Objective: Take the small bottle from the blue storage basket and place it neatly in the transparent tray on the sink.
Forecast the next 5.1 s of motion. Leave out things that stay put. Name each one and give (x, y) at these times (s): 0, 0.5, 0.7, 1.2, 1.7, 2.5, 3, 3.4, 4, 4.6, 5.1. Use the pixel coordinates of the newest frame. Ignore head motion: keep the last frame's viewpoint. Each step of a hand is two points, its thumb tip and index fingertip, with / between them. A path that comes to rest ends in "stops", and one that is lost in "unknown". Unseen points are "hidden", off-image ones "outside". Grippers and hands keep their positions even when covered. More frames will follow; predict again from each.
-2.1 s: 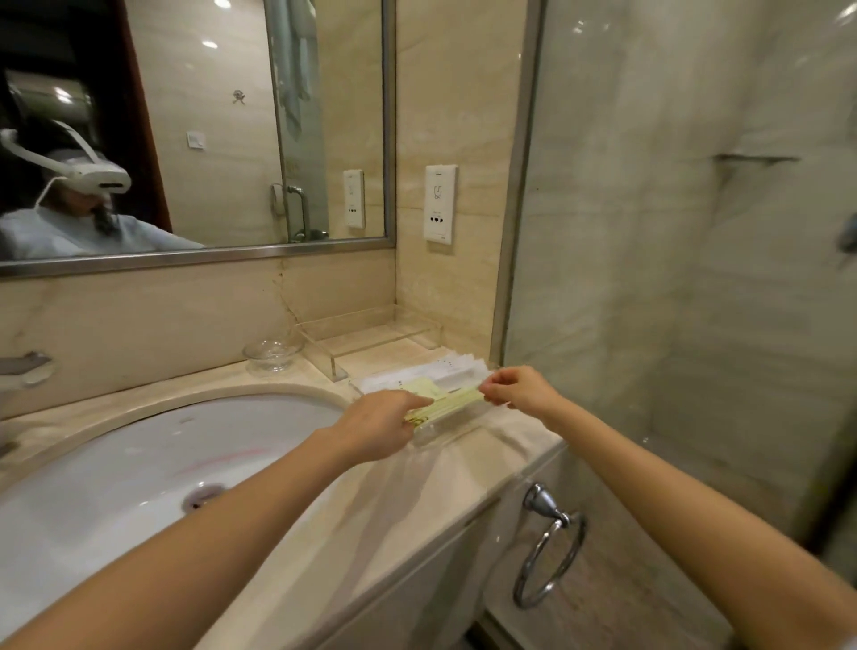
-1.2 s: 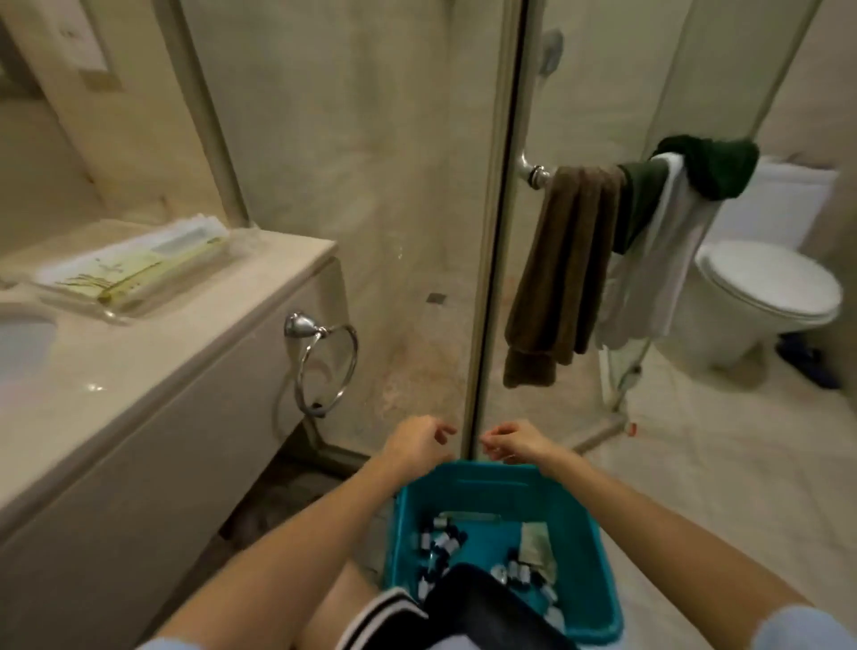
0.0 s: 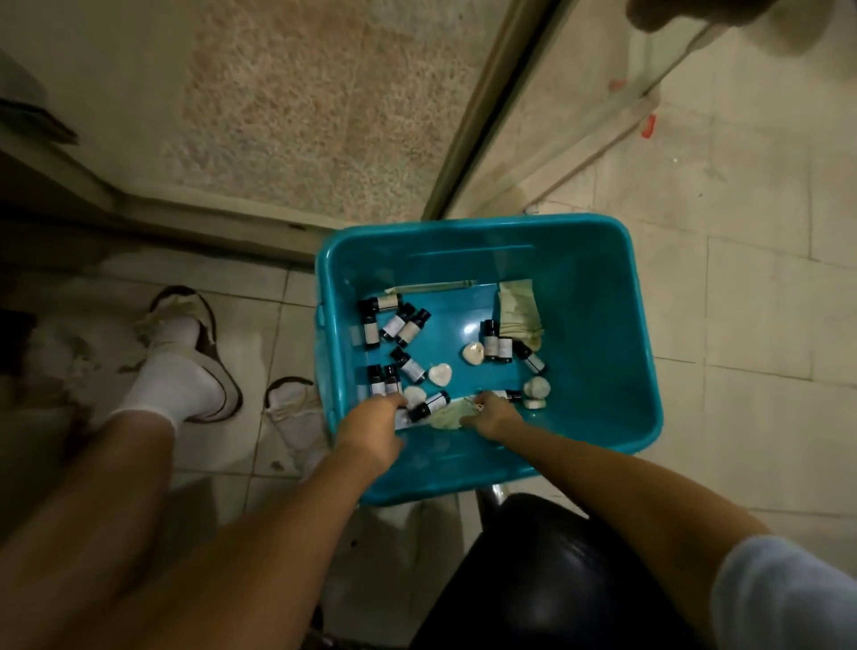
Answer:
pale yellow striped sachet: (453, 414) (440, 417) (435, 410) (419, 388) (418, 379) (421, 377) (431, 339) (442, 320) hidden hidden hidden
cream striped sachet: (520, 311) (520, 311) (520, 311) (520, 311) (520, 311) (475, 308) (458, 289) (495, 267) hidden hidden hidden
left hand: (401, 439)/(404, 399) (402, 425)/(410, 388) (397, 422)/(410, 387) (422, 395)/(414, 388) (412, 380)/(407, 375) (413, 378)/(412, 375) (436, 345)/(434, 337) (451, 340)/(447, 316) unknown
right hand: (458, 424)/(476, 404) (430, 430)/(448, 411) (455, 413)/(451, 406) (419, 392)/(412, 386) (482, 328)/(491, 330) (471, 313)/(480, 312) (450, 304)/(445, 308) (486, 309)/(482, 274) unknown

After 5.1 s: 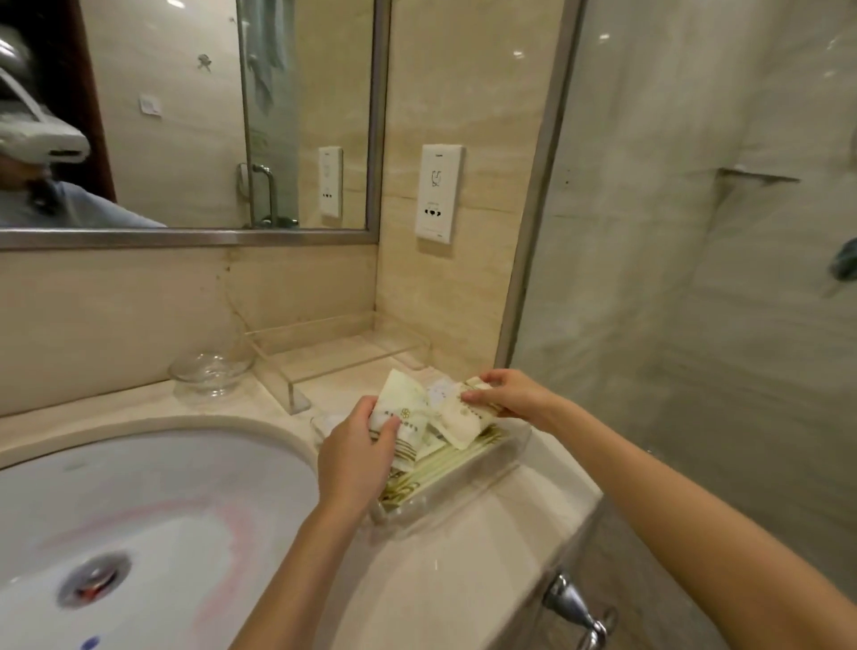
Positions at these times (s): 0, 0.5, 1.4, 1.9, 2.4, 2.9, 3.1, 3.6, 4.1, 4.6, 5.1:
clear acrylic drawer tray: (442, 469) (442, 469) (442, 469) (442, 469) (442, 469) (442, 469) (442, 469) (432, 453) (407, 431) (397, 411) (389, 409)
pale yellow striped sachet: (400, 418) (404, 420) (408, 420) (383, 443) (379, 451) (378, 448) (368, 432) stops
cream striped sachet: (465, 413) (448, 415) (457, 427) (470, 404) (456, 427) (453, 424) (465, 417) (433, 399) stops
left hand: (395, 409)/(392, 402) (393, 411)/(390, 404) (400, 420)/(398, 381) (465, 433)/(458, 387) (484, 461)/(458, 413) (483, 473)/(456, 415) (474, 445)/(460, 401) (396, 469)/(337, 453) (420, 462)/(351, 428) (420, 449)/(339, 423) (413, 444)/(322, 409)
right hand: (460, 398)/(468, 388) (444, 402)/(465, 394) (420, 378)/(419, 366) (471, 394)/(477, 388) (458, 410)/(454, 406) (458, 416)/(451, 417) (482, 408)/(472, 399) (504, 417)/(507, 411) (490, 404)/(488, 399) (489, 388)/(484, 382) (471, 385)/(471, 381)

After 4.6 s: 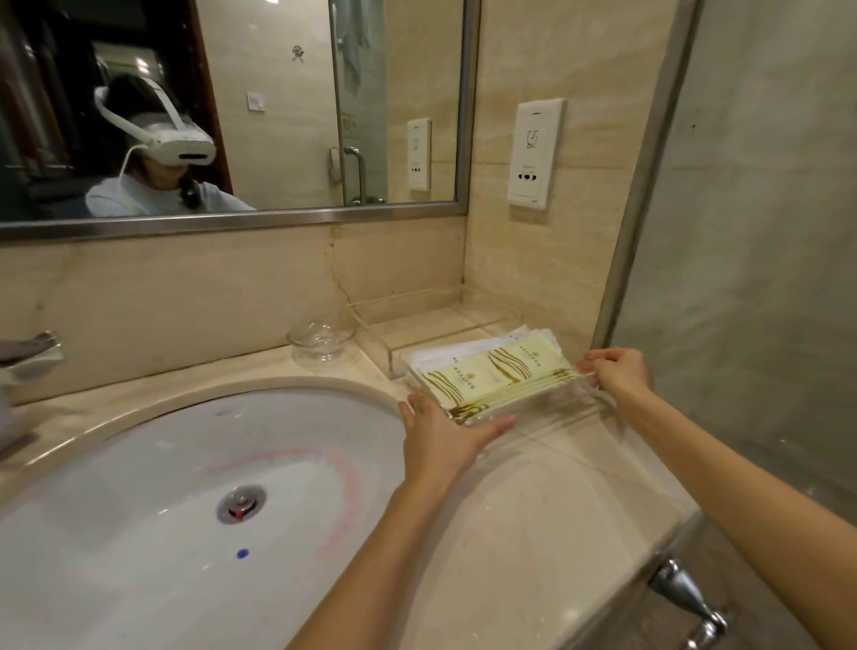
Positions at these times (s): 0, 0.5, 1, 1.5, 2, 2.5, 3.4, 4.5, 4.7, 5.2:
clear acrylic drawer tray: (495, 379) (486, 376) (473, 361) (465, 354) (462, 343) (458, 342) (444, 333) (443, 328) (442, 328) (436, 325)
left hand: (517, 417)/(435, 390) (509, 413)/(419, 376) (482, 389)/(409, 372) (496, 404)/(457, 336) (482, 388)/(456, 340) (477, 382)/(455, 349) (467, 368)/(461, 326) (450, 353)/(432, 307) (454, 351)/(432, 315) (448, 352)/(432, 316)
right hand: (586, 362)/(580, 356) (565, 359)/(565, 355) (547, 347)/(555, 337) (511, 358)/(489, 336) (516, 376)/(477, 332) (509, 373)/(473, 340) (491, 362)/(469, 324) (490, 339)/(493, 306) (489, 335)/(492, 304) (492, 333)/(493, 313)

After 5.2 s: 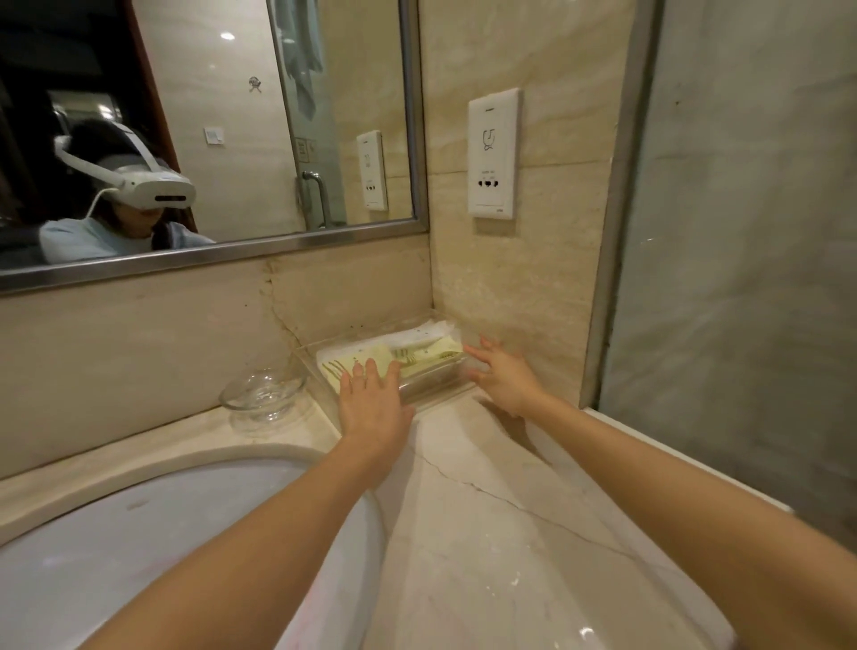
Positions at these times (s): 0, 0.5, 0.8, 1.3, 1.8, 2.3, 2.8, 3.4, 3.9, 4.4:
left hand: (413, 397)/(392, 356) (565, 541)/(560, 483) outside unknown
right hand: (465, 368)/(465, 343) (630, 503)/(623, 509) outside outside outside outside outside outside outside outside

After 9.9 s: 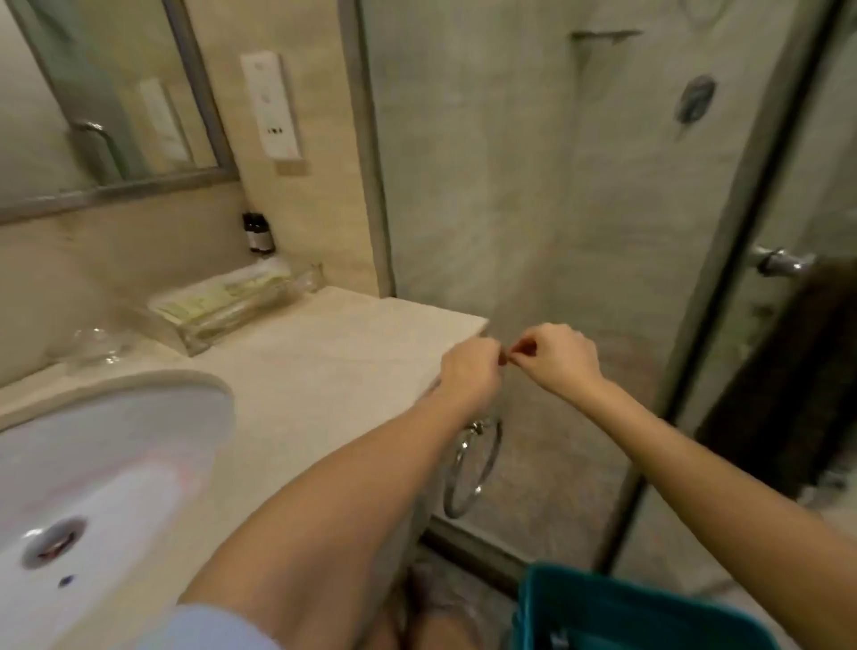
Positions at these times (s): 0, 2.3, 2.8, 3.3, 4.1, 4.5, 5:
small dark bottle with beige label: hidden outside outside outside (563, 581) (521, 445) (307, 272)
small dark bottle with white label: hidden (560, 645) (560, 645) (568, 646) (611, 585) (572, 472) (391, 300)
left hand: (499, 366)/(506, 360) outside outside (552, 646)/outside (549, 563)/(577, 596) (503, 438)/(534, 444) (311, 270)/(310, 269)
right hand: (507, 353)/(506, 352) outside (563, 648)/outside (565, 644)/outside (613, 564)/(602, 595) (578, 446)/(542, 447) (365, 298)/(351, 283)

